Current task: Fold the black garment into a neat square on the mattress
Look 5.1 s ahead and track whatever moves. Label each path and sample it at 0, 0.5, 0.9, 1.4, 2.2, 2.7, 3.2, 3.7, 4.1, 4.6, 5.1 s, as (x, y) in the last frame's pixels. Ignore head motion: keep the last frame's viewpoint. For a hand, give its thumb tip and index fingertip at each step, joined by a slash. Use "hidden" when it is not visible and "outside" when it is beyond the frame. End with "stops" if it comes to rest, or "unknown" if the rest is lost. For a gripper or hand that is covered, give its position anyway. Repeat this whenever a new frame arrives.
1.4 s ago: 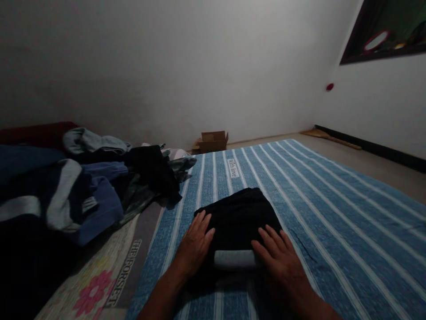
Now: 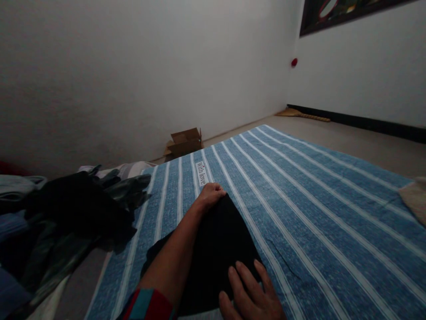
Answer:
black garment with grey waistband: (210, 258) (211, 259) (211, 257) (210, 257) (214, 258) (198, 261) (200, 261) (201, 261) (200, 265) stops
left hand: (227, 194)/(224, 197) (231, 201)/(227, 204) (234, 203)/(229, 203) (231, 201)/(229, 194) (230, 194)/(234, 192) (238, 254)/(243, 240) (240, 269)/(242, 245) (242, 272)/(242, 244) outside/(244, 247) outside/(247, 251) outside/(247, 252)
right hand: (229, 296)/(222, 296) (230, 301)/(221, 297) (230, 297)/(222, 296) (229, 299)/(222, 297) (235, 313)/(223, 296) (270, 313)/(254, 287) (280, 296)/(274, 294) (295, 309)/outside (279, 300)/(264, 274) (284, 302)/(261, 271) (277, 287)/(259, 261)

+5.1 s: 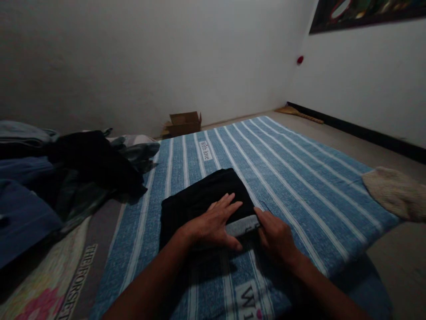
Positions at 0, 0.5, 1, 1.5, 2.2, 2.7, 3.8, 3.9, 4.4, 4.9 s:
right hand: (263, 225)/(251, 210) (262, 222)/(252, 212) (260, 216)/(252, 214) (259, 215)/(253, 215) (259, 217)/(253, 216) (263, 216)/(256, 217) (259, 213)/(261, 214) stops

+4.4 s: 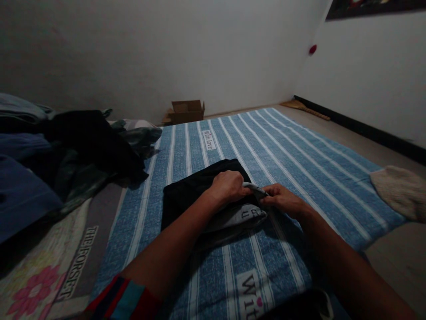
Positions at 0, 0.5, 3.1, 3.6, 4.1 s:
black garment with grey waistband: (203, 194) (203, 194) (207, 207) (210, 205) (209, 202)
left hand: (252, 190)/(238, 191) (249, 190)/(238, 192) (246, 184)/(237, 202) (231, 207)/(239, 206) (229, 209)/(241, 204)
right hand: (263, 204)/(262, 204) (260, 204)/(261, 206) (235, 212)/(236, 220) (215, 239)/(221, 245) (226, 206)/(225, 192)

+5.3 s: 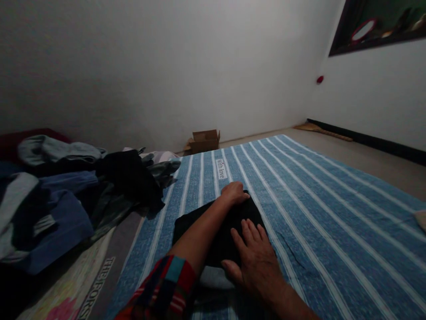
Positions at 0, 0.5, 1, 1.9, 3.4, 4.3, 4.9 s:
left hand: (247, 196)/(242, 196) (247, 189)/(246, 192) (248, 188)/(246, 191) (247, 186)/(251, 186) (234, 252)/(228, 228) (225, 268)/(216, 241) (190, 269)/(196, 254)
right hand: (223, 262)/(232, 230) (221, 264)/(229, 232) (264, 274)/(265, 245) (288, 279)/(276, 268) (230, 268)/(221, 239) (207, 239)/(213, 214) (191, 281)/(197, 239)

